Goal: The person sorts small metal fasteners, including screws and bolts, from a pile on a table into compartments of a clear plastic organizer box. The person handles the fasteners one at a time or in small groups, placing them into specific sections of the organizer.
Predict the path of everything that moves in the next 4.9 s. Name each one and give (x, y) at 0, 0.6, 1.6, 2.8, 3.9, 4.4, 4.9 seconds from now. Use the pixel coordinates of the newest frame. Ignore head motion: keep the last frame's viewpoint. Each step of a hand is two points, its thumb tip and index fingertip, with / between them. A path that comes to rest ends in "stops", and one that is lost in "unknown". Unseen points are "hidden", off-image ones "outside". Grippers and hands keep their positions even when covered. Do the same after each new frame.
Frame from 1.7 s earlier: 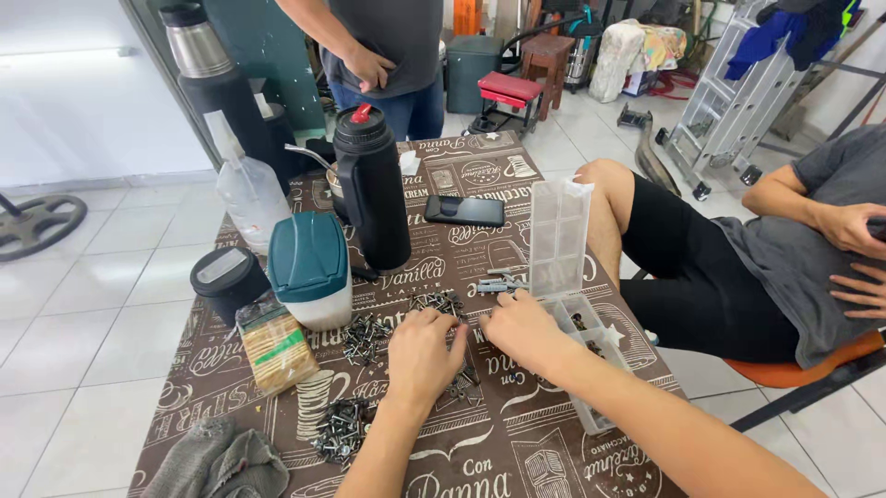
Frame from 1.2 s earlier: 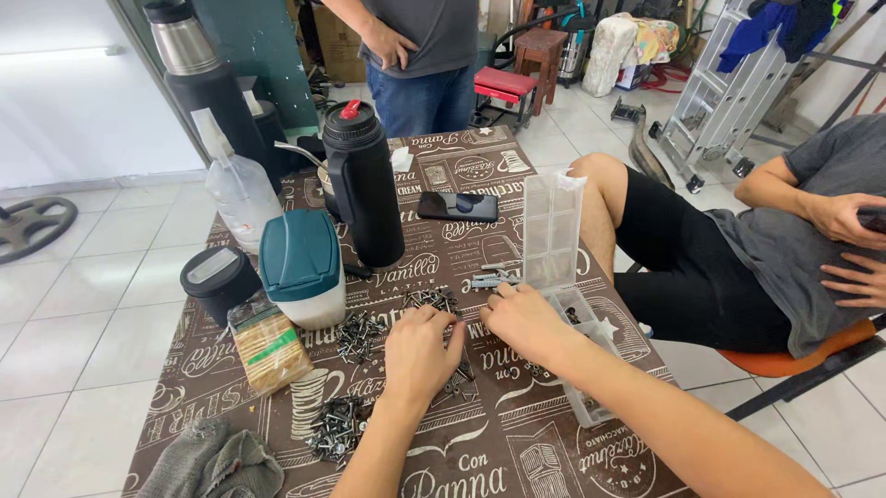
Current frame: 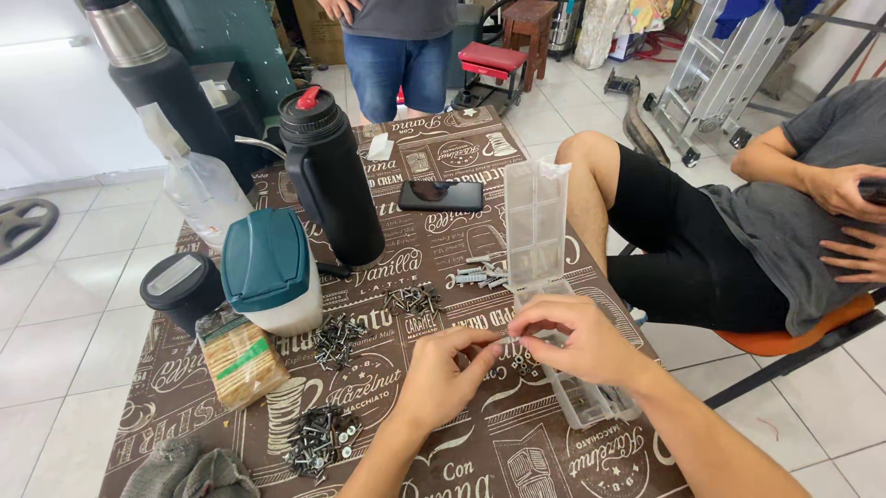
gray plastic wall plug: (508, 339) (513, 343) (512, 346) (513, 348) (515, 345) (588, 359) hidden
left hand: (499, 347)/(503, 341) (508, 355)/(506, 346) (510, 357)/(505, 345) (507, 357)/(508, 347) (507, 355)/(502, 350) (455, 322)/(455, 318) (426, 313)/(430, 311)
right hand: (521, 339)/(509, 335) (516, 345)/(509, 340) (513, 348)/(510, 339) (515, 351)/(512, 338) (518, 349)/(512, 335) (587, 348)/(590, 348) (592, 354)/(598, 363)

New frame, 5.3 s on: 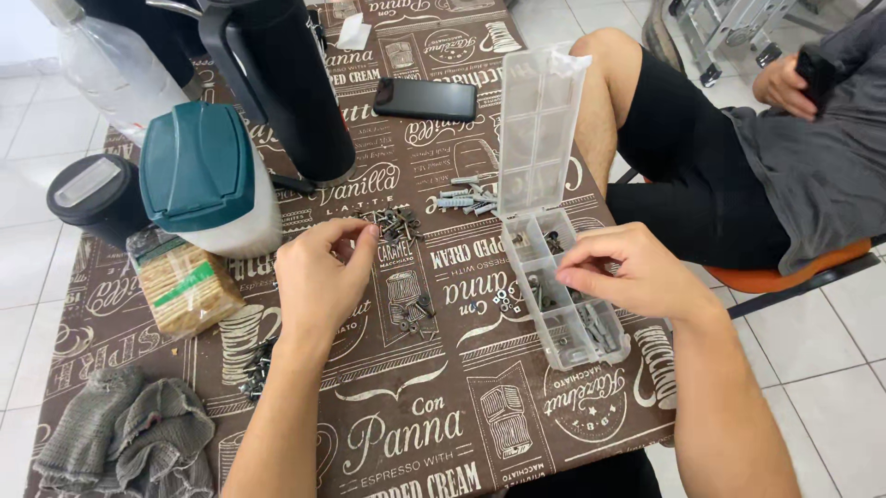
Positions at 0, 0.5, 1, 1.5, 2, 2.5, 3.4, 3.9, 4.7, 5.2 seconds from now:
left hand: (368, 232)/(369, 230) (387, 258)/(392, 254) (393, 260)/(395, 255) (405, 260)/(398, 255) (384, 255)/(376, 251) (382, 252)/(374, 250) (429, 261)/(431, 252) (397, 252)/(391, 236) (409, 239)/(408, 226) (431, 237)/(433, 235)
right hand: (557, 274)/(556, 282) (523, 290)/(525, 299) (513, 292)/(515, 304) (469, 281)/(466, 275) (428, 234)/(421, 227) (428, 234)/(424, 227) (516, 245)/(498, 218) (573, 260)/(557, 232) (549, 257)/(542, 250) (534, 261)/(524, 258)

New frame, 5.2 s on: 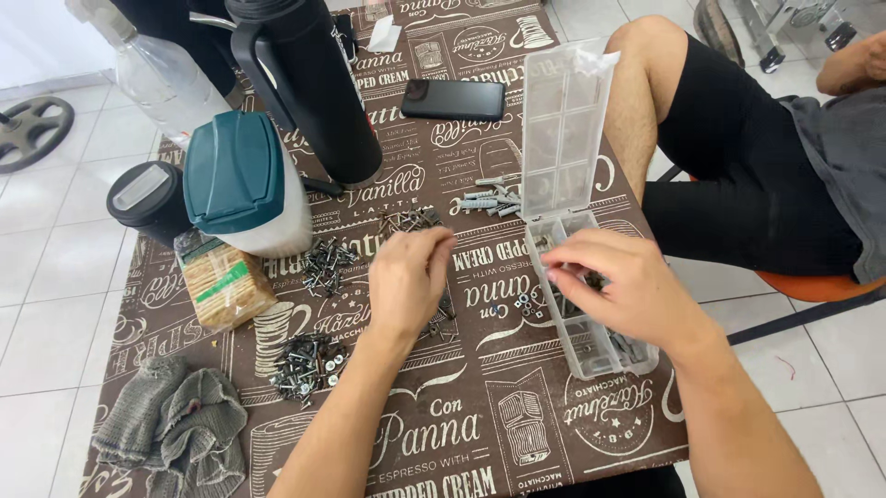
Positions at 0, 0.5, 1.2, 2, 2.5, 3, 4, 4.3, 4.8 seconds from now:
left hand: (451, 241)/(454, 239) (518, 297)/(519, 290) (439, 252)/(439, 249) (433, 235)/(438, 230) (492, 300)/(504, 298) (428, 242)/(434, 242) (421, 248)/(421, 246) (413, 238)/(416, 229) (399, 248)/(401, 243)
right hand: (553, 269)/(542, 266) (524, 288)/(507, 276) (605, 265)/(587, 241) (565, 259)/(559, 251) (517, 297)/(506, 275) (554, 269)/(543, 256) (582, 260)/(576, 250) (563, 262)/(561, 256) (547, 265)/(544, 268)

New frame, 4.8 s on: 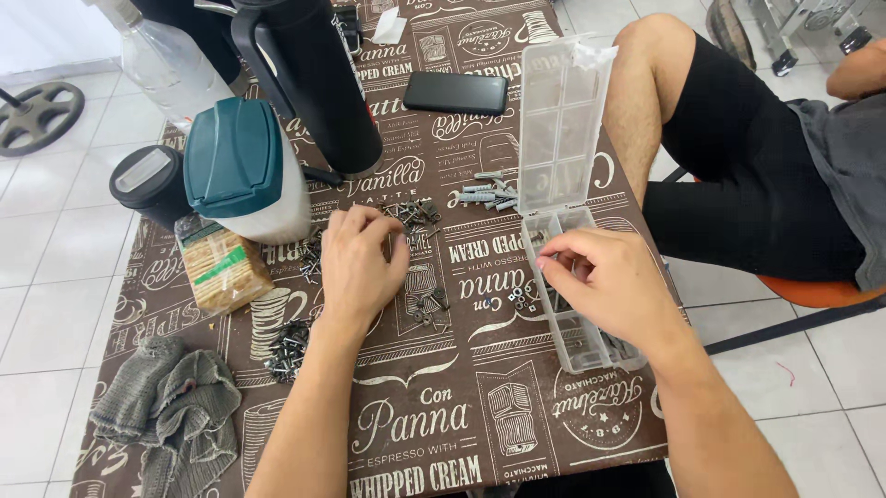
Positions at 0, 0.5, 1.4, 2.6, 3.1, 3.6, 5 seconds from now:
left hand: (398, 239)/(400, 233) (452, 252)/(455, 250) (381, 218)/(389, 211) (327, 268)/(345, 264) (341, 237)/(348, 226) (503, 292)/(512, 286) (387, 236)/(377, 230)
right hand: (542, 259)/(539, 261) (532, 266)/(526, 259) (598, 253)/(584, 241) (534, 282)/(525, 276) (530, 286)/(522, 282) (506, 292)/(503, 272) (535, 257)/(526, 249)

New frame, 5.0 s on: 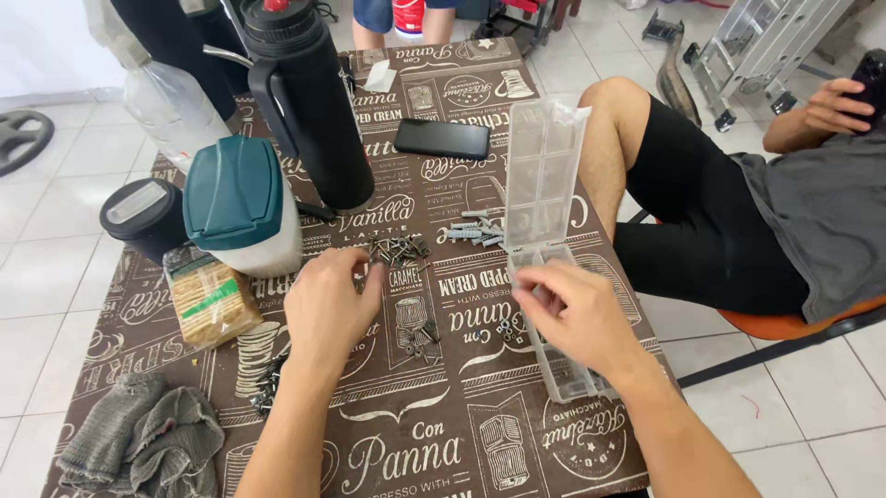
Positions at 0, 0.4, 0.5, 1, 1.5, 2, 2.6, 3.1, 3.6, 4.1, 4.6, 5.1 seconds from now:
dark metal screw: hidden hidden hidden hidden hidden (494, 312) (494, 318) (563, 252) hidden hidden hidden hidden
left hand: (377, 269)/(367, 264) (327, 305)/(313, 286) (323, 301)/(314, 287) (316, 284)/(317, 281) (371, 269)/(368, 267) (488, 319)/(493, 307) (489, 325)/(494, 318) (467, 304)/(472, 294) (397, 258)/(402, 251) (311, 286)/(310, 283) (318, 279)/(331, 278) (303, 266)/(311, 268)
right hand: (520, 289)/(512, 282) (508, 305)/(497, 304) (506, 308)/(497, 304) (507, 308)/(496, 307) (501, 307)/(494, 308) (496, 316)/(489, 304) (498, 319)/(492, 299) (566, 258)/(571, 227) (557, 261)/(554, 244) (505, 312)/(499, 303) (499, 317)/(496, 308) (499, 317)/(494, 309)

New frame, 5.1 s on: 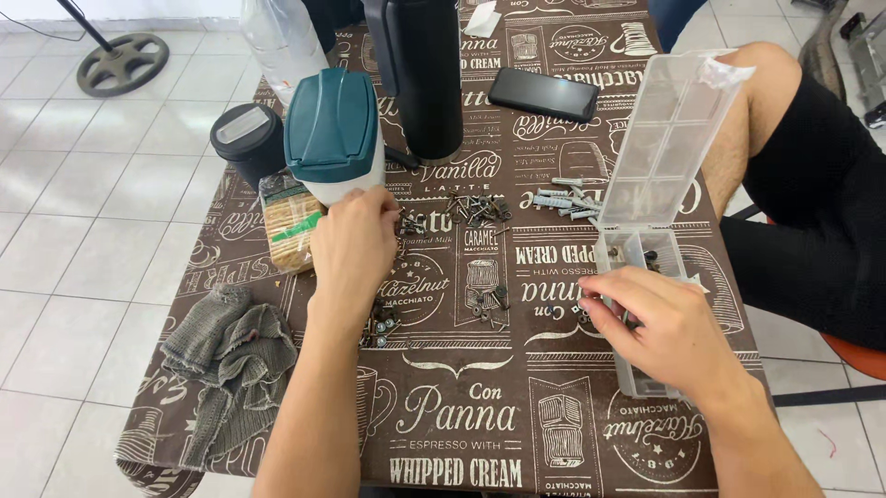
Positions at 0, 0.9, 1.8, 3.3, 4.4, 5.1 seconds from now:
silver metal screw: hidden (579, 292) (663, 255) hidden hidden hidden
dark metal screw: hidden hidden hidden hidden (611, 248) (629, 259)
left hand: (386, 212)/(393, 216) (570, 303)/(563, 287) (490, 219)/(494, 218) (366, 303)/(363, 304) (597, 265)/(598, 255) (568, 258)/(572, 236)
right hand: (586, 299)/(583, 290) (589, 302)/(601, 271) (674, 253)/(684, 225) (584, 305)/(579, 293) (609, 262)/(613, 243) (635, 262)/(637, 247)

